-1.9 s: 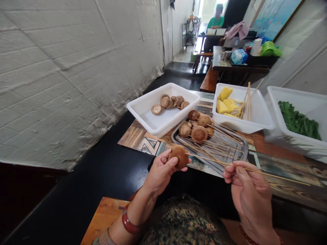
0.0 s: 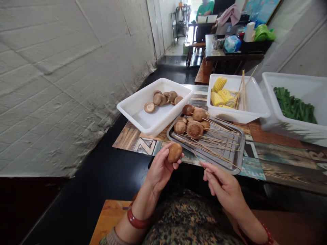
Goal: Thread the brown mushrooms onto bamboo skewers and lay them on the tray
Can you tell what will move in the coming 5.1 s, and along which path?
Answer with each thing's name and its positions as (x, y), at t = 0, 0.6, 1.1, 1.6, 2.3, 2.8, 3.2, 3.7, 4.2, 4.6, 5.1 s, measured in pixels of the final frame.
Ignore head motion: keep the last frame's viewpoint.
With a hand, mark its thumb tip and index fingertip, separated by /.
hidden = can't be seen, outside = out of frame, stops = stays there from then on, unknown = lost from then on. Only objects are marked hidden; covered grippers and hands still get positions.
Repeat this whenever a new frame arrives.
brown mushroom: (174, 152) (179, 151) (181, 153) (179, 153) (177, 153) (177, 153) (178, 154) (181, 156) (185, 159) (184, 163) (182, 164)
bamboo skewer: (203, 164) (199, 168) (199, 169) (196, 169) (194, 172) (194, 172) (194, 172) (196, 173) stops
left hand: (171, 148)/(176, 144) (184, 153)/(180, 143) (188, 158)/(182, 143) (185, 157)/(180, 145) (180, 154)/(178, 144) (180, 154)/(177, 144) (182, 155)/(178, 145) (183, 158)/(181, 147) (188, 163)/(185, 149) (185, 161)/(185, 154) (186, 163)/(188, 155)
right hand: (207, 173)/(200, 163) (206, 178)/(196, 165) (204, 177)/(194, 163) (202, 177)/(191, 162) (201, 180)/(190, 166) (201, 180)/(190, 167) (201, 181)/(190, 167) (201, 179)/(190, 168) (200, 178)/(191, 169) (200, 180)/(191, 173) (199, 181)/(193, 183)

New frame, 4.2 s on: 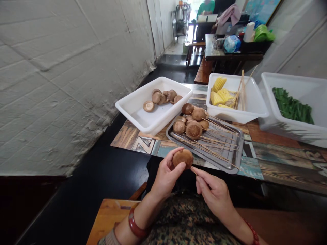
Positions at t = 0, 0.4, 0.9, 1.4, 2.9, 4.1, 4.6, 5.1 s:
brown mushroom: (183, 159) (182, 162) (181, 164) (183, 165) (187, 168) (186, 167) (186, 165) (185, 155)
bamboo skewer: (195, 173) (195, 176) (194, 174) (194, 175) (196, 178) (194, 174) (193, 173) (192, 163)
left hand: (187, 162)/(183, 149) (183, 160)/(184, 154) (184, 163)/(186, 154) (189, 165)/(189, 157) (192, 168)/(194, 162) (189, 163)/(189, 161) (182, 158)/(188, 155) (130, 121)/(134, 119)
right hand: (198, 178)/(189, 168) (198, 179)/(189, 172) (197, 180)/(191, 182) (198, 180)/(193, 186) (197, 179)/(197, 193) (195, 177)/(191, 183) (194, 174)/(191, 181) (192, 163)/(189, 169)

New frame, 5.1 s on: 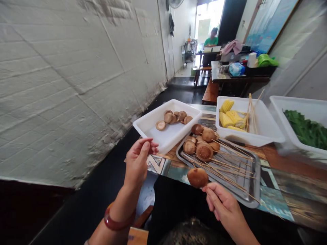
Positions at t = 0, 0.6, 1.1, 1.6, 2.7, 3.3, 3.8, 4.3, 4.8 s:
brown mushroom: (198, 178) (192, 178) (194, 177) (207, 194) (199, 197) (200, 199) (201, 198) (203, 196) (204, 194)
bamboo skewer: (205, 188) (199, 186) (201, 187) (217, 207) (208, 211) (209, 214) (209, 213) (212, 211) (212, 209)
light brown mushroom: (160, 125) (161, 125) (165, 124) (189, 166) (184, 172) (184, 172) (188, 173) (192, 171) (193, 170)
left hand: (150, 142)/(152, 139) (165, 122)/(164, 120) (172, 124)/(170, 119) (189, 167)/(189, 155) (187, 178)/(182, 159) (188, 177)/(183, 161) (194, 181)/(188, 162) (195, 175)/(193, 159) (189, 166)/(192, 162)
right hand: (206, 188)/(202, 194) (201, 185)/(197, 194) (203, 184)/(198, 193) (220, 204)/(215, 216) (209, 208)/(206, 220) (211, 210)/(207, 222) (211, 208)/(209, 221) (214, 206)/(210, 217) (214, 205)/(210, 215)

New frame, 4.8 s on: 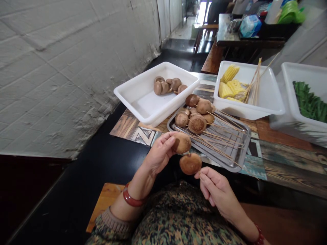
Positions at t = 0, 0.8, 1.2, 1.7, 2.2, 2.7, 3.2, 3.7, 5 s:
brown mushroom: (191, 163) (191, 164) (191, 164) (190, 162) (193, 160) (194, 150) (188, 148) (191, 153) (189, 159)
bamboo skewer: (197, 176) (197, 177) (197, 177) (196, 174) (197, 172) (200, 170) (196, 164) (197, 166) (196, 171)
light brown mushroom: (181, 143) (184, 144) (185, 145) (185, 144) (187, 140) (186, 132) (181, 130) (182, 130) (182, 140)
left hand: (177, 138)/(181, 135) (188, 145)/(186, 138) (189, 145)/(187, 139) (189, 143)/(188, 137) (190, 149)/(190, 138) (195, 144)/(193, 139) (190, 140)/(188, 135) (194, 146)/(194, 144) (186, 138)/(185, 132)
right hand: (199, 173)/(195, 180) (199, 174)/(195, 181) (200, 174)/(196, 181) (198, 170)/(195, 178) (200, 169)/(195, 177) (199, 159)/(194, 166) (196, 164)/(190, 168) (198, 165)/(192, 168) (197, 170)/(193, 176)

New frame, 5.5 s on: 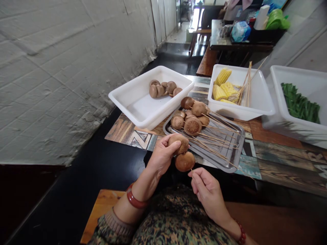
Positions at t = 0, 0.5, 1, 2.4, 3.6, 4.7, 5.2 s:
brown mushroom: (185, 161) (186, 161) (186, 160) (177, 152) (172, 152) (174, 151) (173, 145)
bamboo skewer: (193, 174) (192, 172) (193, 171) (190, 166) (192, 175) (195, 176) (190, 170)
light brown mushroom: (179, 144) (181, 143) (180, 142) (171, 137) (165, 139) (166, 138) (166, 131)
bamboo skewer: (215, 152) (215, 152) (215, 152) (215, 152) (217, 146) (235, 178) (201, 196)
left hand: (183, 142)/(183, 137) (186, 141)/(185, 138) (185, 141)/(183, 135) (162, 136)/(177, 133) (161, 138)/(172, 133) (165, 139)/(173, 134) (163, 132)/(173, 129)
right hand: (192, 172)/(189, 179) (192, 169)/(188, 175) (195, 172)/(189, 177) (194, 170)/(188, 166) (220, 151)/(216, 152) (218, 169)/(212, 171) (201, 193)/(185, 188)

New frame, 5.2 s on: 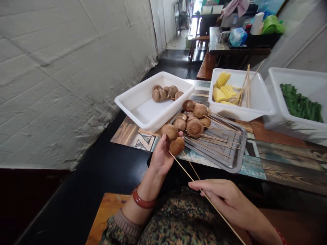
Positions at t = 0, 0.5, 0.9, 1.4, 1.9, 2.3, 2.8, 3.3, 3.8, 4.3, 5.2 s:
brown mushroom: (177, 146) (176, 146) (173, 146) (171, 148) (172, 151) (182, 155) stops
bamboo skewer: (194, 170) (193, 171) (191, 169) (186, 166) (190, 179) (197, 189) (201, 195) stops
light brown mushroom: (170, 133) (170, 131) (167, 132) (164, 133) (165, 135) (176, 139) stops
bamboo skewer: (205, 195) (213, 170) (201, 175) (194, 176) (195, 172) (193, 169) (195, 168) (196, 168) (195, 169) (197, 168) (198, 168)
left hand: (166, 134)/(177, 130) (163, 132)/(176, 128) (160, 131)/(174, 128) (155, 133)/(170, 130) (156, 134)/(173, 131) (174, 140)/(186, 138) (175, 139)/(184, 139) (184, 146)/(185, 142) (184, 145)/(183, 144) (185, 148)/(185, 144) (176, 143)/(183, 142)
right hand: (206, 192)/(190, 187) (217, 179)/(209, 165) (206, 182)/(196, 181) (202, 182)/(192, 179) (200, 178)/(193, 177) (191, 172)/(186, 172) (191, 172)/(184, 166) stops

